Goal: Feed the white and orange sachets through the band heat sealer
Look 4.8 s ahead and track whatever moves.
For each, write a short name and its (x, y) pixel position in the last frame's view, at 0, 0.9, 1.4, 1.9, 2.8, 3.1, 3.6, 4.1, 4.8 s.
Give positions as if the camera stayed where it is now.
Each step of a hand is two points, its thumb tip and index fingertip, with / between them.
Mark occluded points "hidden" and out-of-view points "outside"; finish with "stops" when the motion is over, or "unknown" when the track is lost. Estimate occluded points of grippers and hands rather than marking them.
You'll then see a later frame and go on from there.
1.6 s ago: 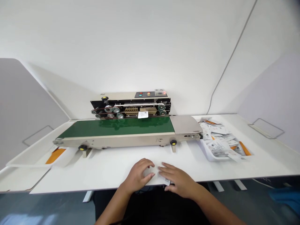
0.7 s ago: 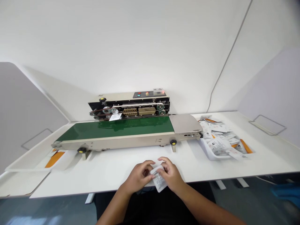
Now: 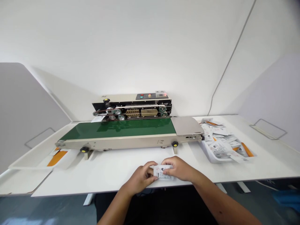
white printed sachet: (163, 172) (165, 114) (137, 114) (137, 114) (137, 114) (137, 114) (137, 114) (137, 114) hidden
left hand: (157, 179)/(157, 166) (155, 181)/(156, 161) (155, 181)/(157, 161) (155, 180)/(160, 167) (157, 175)/(162, 171) (158, 175)/(162, 171) (158, 175)/(162, 173) stops
right hand: (163, 174)/(160, 171) (171, 114)/(171, 112) (167, 118)/(169, 109) (220, 127)/(225, 120) (220, 136)/(220, 130) (216, 135)/(210, 120) (213, 131)/(204, 125) unknown

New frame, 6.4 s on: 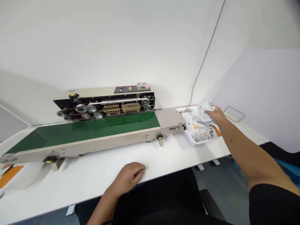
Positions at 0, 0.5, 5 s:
handful of white and orange sachets: (205, 111) (167, 140) (143, 154)
left hand: (143, 172)/(147, 171) (142, 170)/(145, 158) unknown
right hand: (205, 111)/(206, 106) (176, 149)/(168, 144) (152, 163)/(146, 158)

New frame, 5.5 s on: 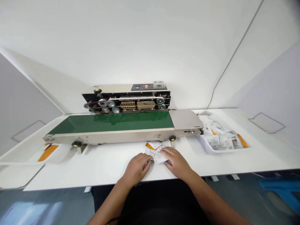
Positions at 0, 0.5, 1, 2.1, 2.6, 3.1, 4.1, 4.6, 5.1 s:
white sachet with pink print: (160, 157) (159, 159) (160, 161) (148, 163) (160, 121) (165, 109) (130, 111) stops
left hand: (150, 162)/(153, 159) (151, 164)/(154, 161) (153, 168)/(159, 162) (144, 162)/(146, 152) (142, 165)/(143, 156) (143, 167)/(145, 159) (142, 166)/(146, 160) (146, 164)/(149, 154) (145, 164)/(148, 156)
right hand: (166, 161)/(159, 151) (170, 162)/(159, 154) (166, 161)/(159, 157) (155, 164)/(155, 159) (172, 120)/(177, 116) (169, 109)/(177, 106) (164, 129)/(167, 132) (153, 162)/(146, 156) (152, 163)/(146, 163)

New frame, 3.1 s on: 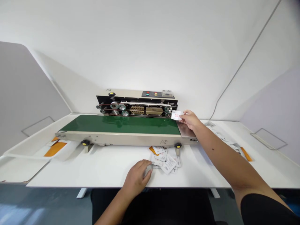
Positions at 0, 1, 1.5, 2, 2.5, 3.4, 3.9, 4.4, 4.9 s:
white sachet with pink print: (177, 116) (156, 113) (156, 113) (156, 113) (156, 113) (156, 113) hidden hidden hidden
white printed sachet: hidden hidden (158, 161) (161, 163) (159, 163) (157, 170) (165, 180) (184, 114) (169, 115)
left hand: (149, 171)/(152, 164) (149, 169)/(153, 164) (152, 169)/(156, 159) (151, 168)/(155, 160) (146, 167)/(148, 168) (147, 166)/(147, 165) (151, 172)/(149, 168) stops
right hand: (177, 116)/(184, 114) (173, 134)/(176, 137) (159, 167)/(152, 161) (159, 167)/(153, 166) (164, 167)/(159, 161) (160, 170)/(157, 164) (164, 181)/(161, 180) (185, 117)/(185, 116) (173, 118)/(173, 116)

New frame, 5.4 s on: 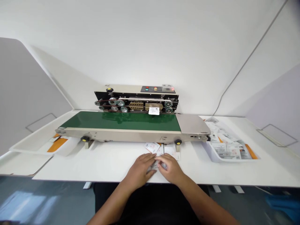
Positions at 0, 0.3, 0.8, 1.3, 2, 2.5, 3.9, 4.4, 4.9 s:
white printed sachet: (154, 164) (157, 164) (157, 161) (154, 161) (152, 160) (145, 159) (179, 110) (162, 112) (162, 112)
left hand: (155, 171)/(159, 159) (155, 166)/(158, 163) (153, 167)/(157, 157) (152, 164)/(156, 158) (149, 162)/(153, 157) (139, 159)/(142, 158) (147, 168)/(148, 165) (151, 169)/(153, 159) (155, 171)/(158, 160)
right hand: (160, 163)/(155, 160) (159, 165)/(154, 162) (160, 164)/(154, 157) (152, 170)/(150, 155) (158, 167)/(150, 155) (156, 168)/(151, 155) (181, 114)/(181, 113) (178, 118)/(177, 113) (162, 171)/(158, 158)

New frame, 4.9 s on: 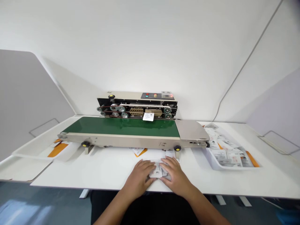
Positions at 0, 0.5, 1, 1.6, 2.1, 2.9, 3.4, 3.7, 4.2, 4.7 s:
white sachet with pink print: hidden (161, 171) (156, 174) (164, 170) (180, 117) (156, 117) stops
white printed sachet: (156, 171) (152, 166) (148, 168) (148, 168) (148, 168) (156, 170) (155, 176) (152, 175) (154, 178) (152, 176)
left hand: (154, 179)/(157, 167) (145, 173)/(152, 170) (147, 180)/(153, 175) (147, 183)/(149, 176) (147, 183)/(150, 174) (155, 180)/(157, 163) (150, 176)/(154, 171) (146, 179)/(150, 178) (149, 179)/(151, 174) (146, 173)/(146, 169)
right hand: (161, 179)/(158, 164) (162, 174)/(158, 162) (160, 174)/(156, 169) (170, 165)/(168, 164) (182, 122)/(183, 119) (165, 162)/(161, 154) (152, 185)/(150, 165) (156, 172)/(154, 174) (156, 178)/(152, 174) (157, 172)/(157, 173)

